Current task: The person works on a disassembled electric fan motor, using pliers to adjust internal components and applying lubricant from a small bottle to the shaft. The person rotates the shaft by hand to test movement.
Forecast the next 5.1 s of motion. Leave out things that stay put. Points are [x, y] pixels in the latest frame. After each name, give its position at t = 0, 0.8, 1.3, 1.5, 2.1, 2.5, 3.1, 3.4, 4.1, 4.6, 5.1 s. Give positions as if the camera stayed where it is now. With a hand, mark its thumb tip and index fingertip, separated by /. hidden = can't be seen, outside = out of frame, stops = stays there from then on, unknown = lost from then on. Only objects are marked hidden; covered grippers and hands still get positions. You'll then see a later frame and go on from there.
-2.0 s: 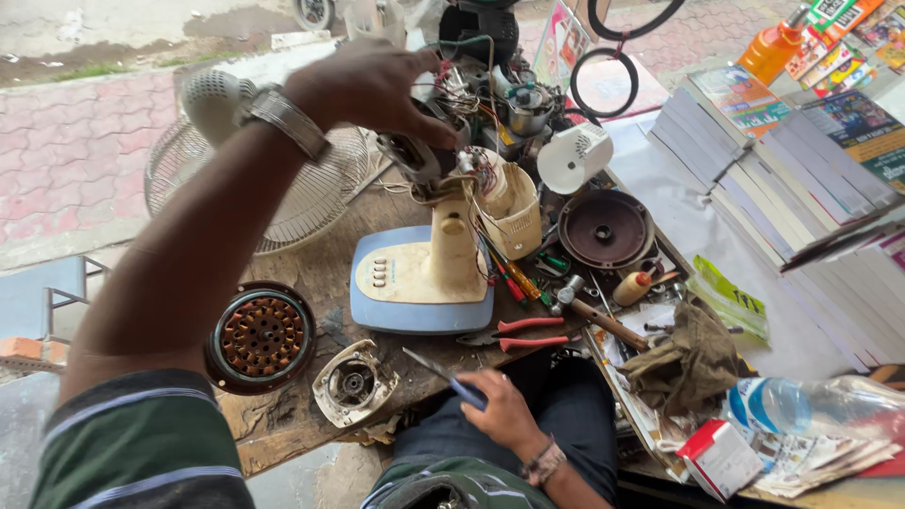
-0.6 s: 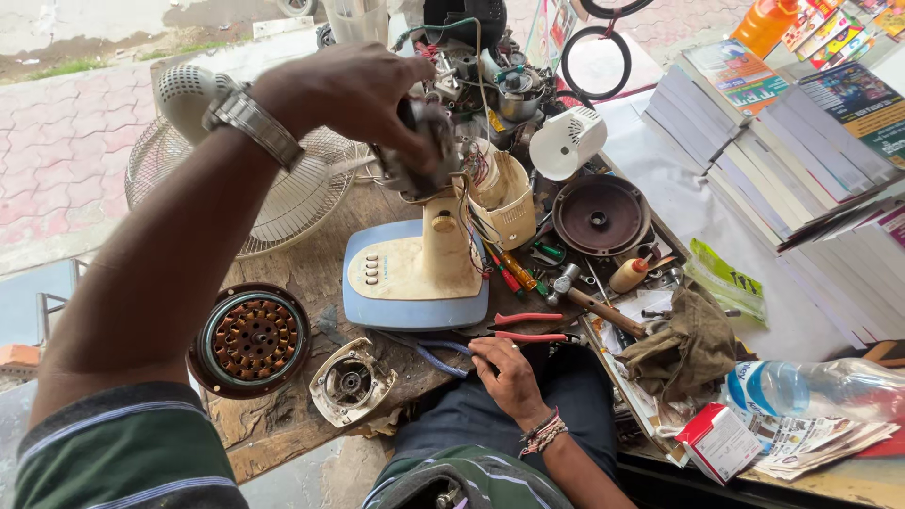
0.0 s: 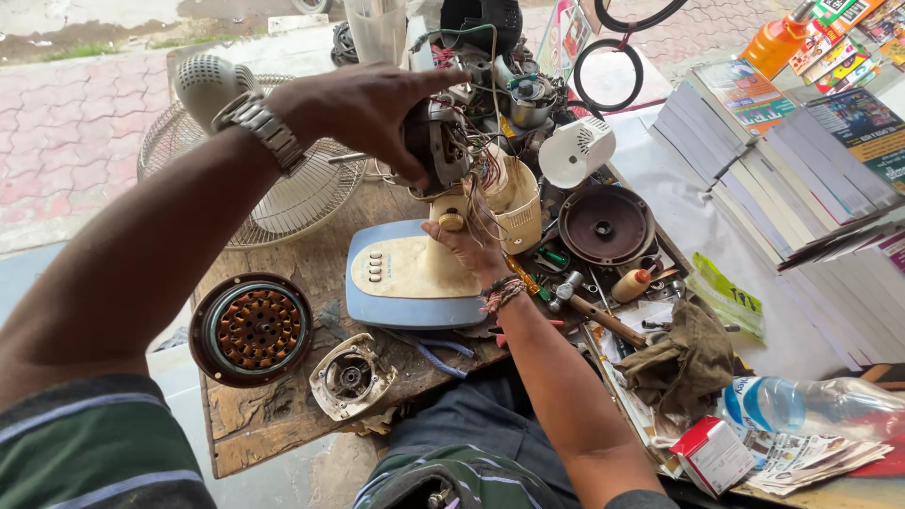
table fan with exposed motor: [436, 144] [428, 126] [428, 123] [437, 125] [458, 117] [461, 117] [459, 118] [461, 117] [455, 111] [461, 108] [451, 98]
left hand: [413, 186]/[459, 73] [406, 161]/[463, 53] [413, 157]/[427, 89] [418, 159]/[437, 93] [450, 150]/[442, 92] [448, 148]/[441, 91] [449, 149]/[440, 91] [448, 146]/[445, 85] [444, 146]/[454, 77] [450, 142]/[453, 75] [446, 130]/[450, 64]
right hand: [420, 225]/[447, 186] [409, 213]/[432, 183] [434, 242]/[467, 198] [413, 234]/[459, 188] [439, 222]/[469, 220] [457, 188]/[436, 223] [431, 198]/[417, 230] [432, 210]/[460, 214] [446, 182]/[430, 200] [429, 196]/[455, 188] [432, 176]/[438, 194]

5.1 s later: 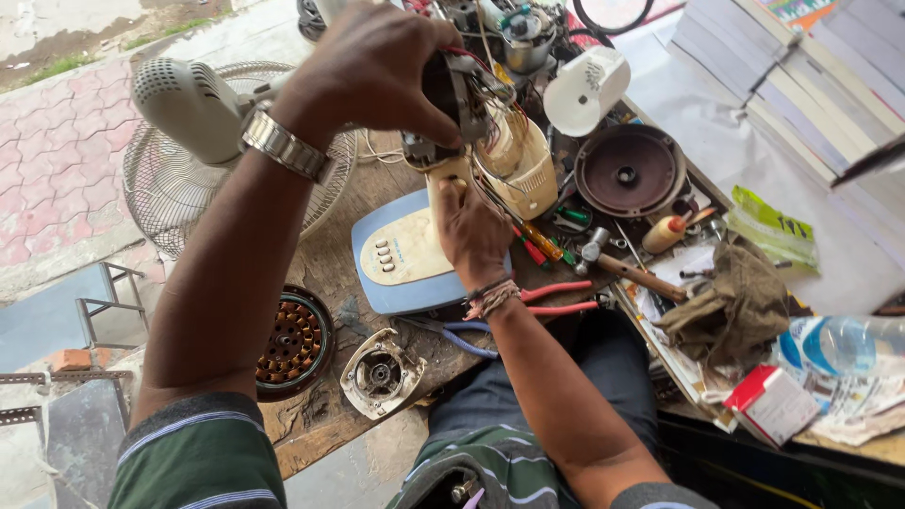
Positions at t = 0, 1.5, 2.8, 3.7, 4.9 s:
table fan with exposed motor: [452, 96] [473, 113] [443, 84] [455, 75] [470, 42]
small oil bottle with red cap: [663, 233] [663, 233] [663, 233] [663, 233] [700, 188]
left hand: [453, 141]/[446, 63] [452, 60]/outside [306, 85]/[328, 146] [344, 104]/[353, 106] [348, 67]/[363, 89]
right hand: [444, 182]/[453, 195] [581, 378]/[577, 382] [548, 391]/[546, 395] [564, 358]/[561, 360] [684, 182]/[715, 168]

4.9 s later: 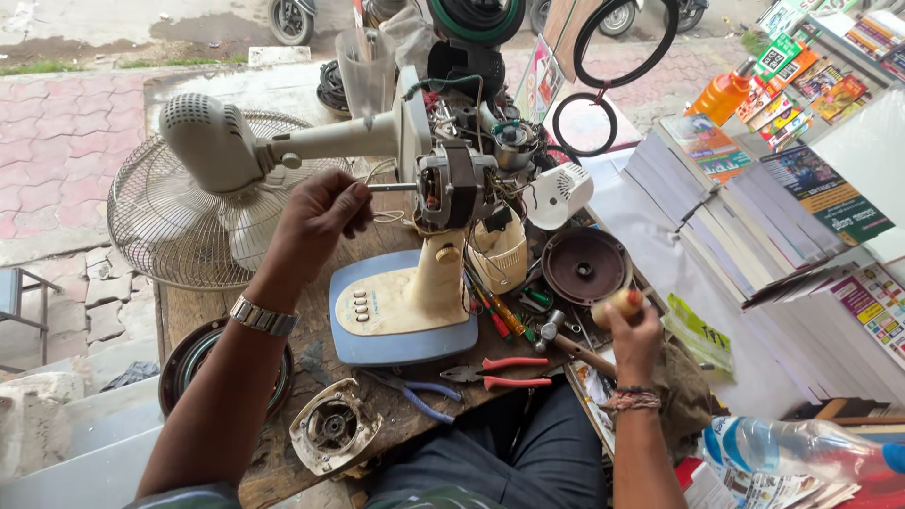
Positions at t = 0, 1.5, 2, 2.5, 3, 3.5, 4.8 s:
small oil bottle with red cap: [618, 308] [436, 236] [435, 237] [448, 280] [546, 287] [542, 283] [615, 220]
left hand: [361, 187]/[367, 202] [368, 179]/[370, 202] [367, 181]/[370, 204] [372, 170]/[369, 208] [359, 164]/[368, 209] [358, 166]/[368, 211] [491, 240]/[501, 175]
right hand: [604, 304]/[628, 296] [434, 267]/[426, 251] [436, 271]/[424, 248] [435, 308]/[444, 305] [515, 293]/[565, 293] [512, 292]/[568, 282] [590, 228]/[661, 204]

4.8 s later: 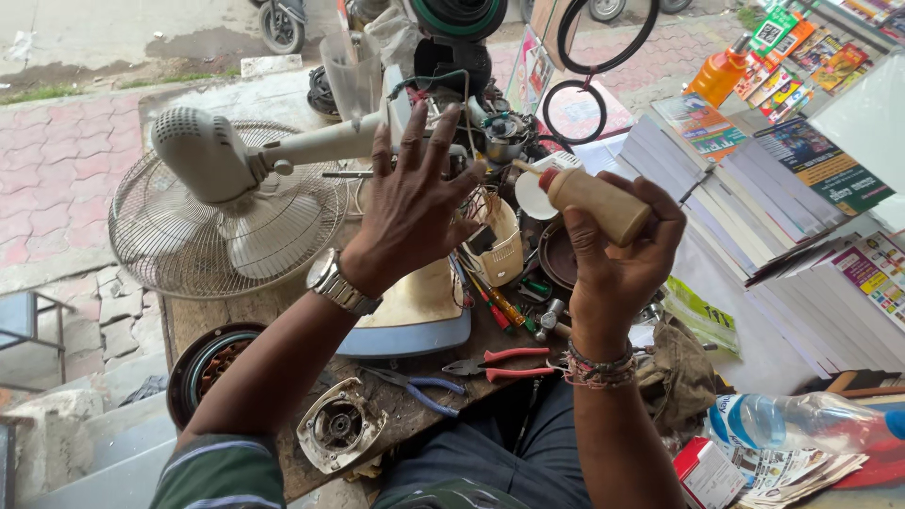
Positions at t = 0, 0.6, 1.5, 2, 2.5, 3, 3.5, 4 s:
table fan with exposed motor: [444, 175] [444, 165] [425, 175] stops
small oil bottle with red cap: [597, 204] [560, 197] [499, 172] [498, 150] [484, 152] [489, 145] [489, 151] [501, 151]
left hand: [478, 233]/[482, 167] [460, 224]/[468, 205] [391, 162]/[358, 122] [346, 167]/[351, 180] stops
right hand: [570, 213]/[640, 184] [531, 209]/[590, 172] [474, 192]/[498, 138] [473, 181]/[491, 116] [463, 181]/[478, 117] [465, 175]/[483, 112] [466, 181]/[483, 116] [474, 182]/[498, 114]

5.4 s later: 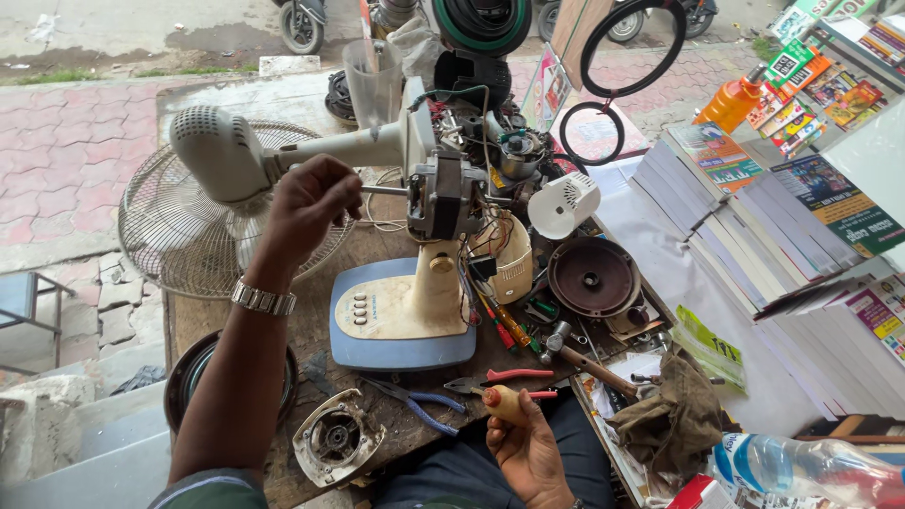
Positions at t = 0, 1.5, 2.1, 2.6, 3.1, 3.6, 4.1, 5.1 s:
table fan with exposed motor: [445, 198] [448, 206] [444, 206] [442, 203] [431, 211] [428, 214] stops
small oil bottle with red cap: [506, 404] [571, 219] [567, 219] [587, 227] [467, 185] [454, 180] [435, 184] [496, 190]
left hand: [351, 179]/[355, 187] [356, 186]/[354, 196] [356, 183]/[354, 203] [357, 183]/[357, 198] [359, 181]/[362, 201] [361, 181]/[364, 202] [359, 184]/[362, 204] [353, 173]/[352, 216]
right hand: [529, 393]/[505, 395] [563, 226]/[601, 198] [556, 226]/[595, 199] [569, 240]/[639, 203] [438, 209]/[478, 135] [430, 207]/[457, 133] [417, 214]/[422, 141] [480, 213]/[530, 135]

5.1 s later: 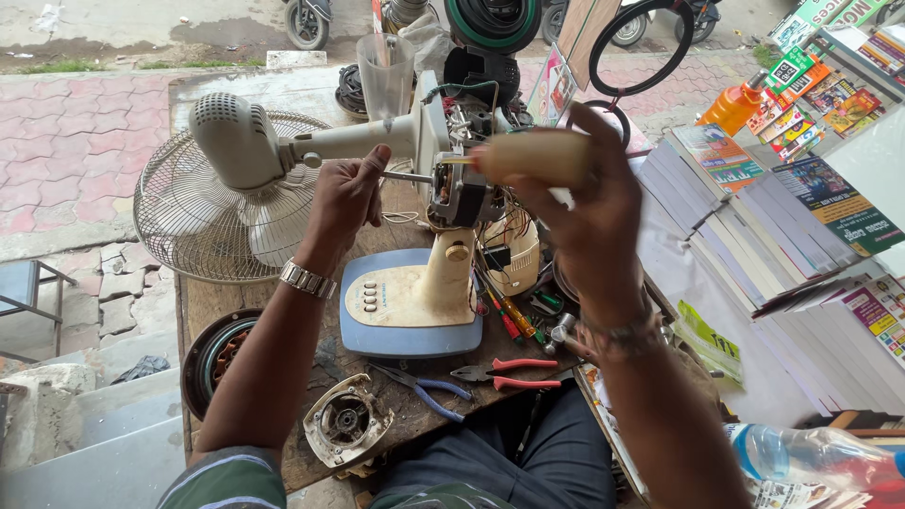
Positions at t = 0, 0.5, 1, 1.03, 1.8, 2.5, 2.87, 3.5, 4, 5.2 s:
small oil bottle with red cap: [532, 158] [518, 337] [507, 371] [507, 372] [507, 378] stops
left hand: [380, 152]/[377, 194] [361, 155]/[373, 188] [379, 175]/[380, 179] [379, 177]/[380, 178] [378, 168]/[375, 178] [378, 164]/[382, 185] [386, 174]/[386, 178] [387, 179]/[387, 176] [385, 162]/[386, 184] [386, 162]/[387, 180]
right hand: [516, 180]/[565, 107] [539, 341]/[519, 324] [531, 374]/[509, 363] [531, 375]/[509, 364] [530, 380]/[508, 370] stops

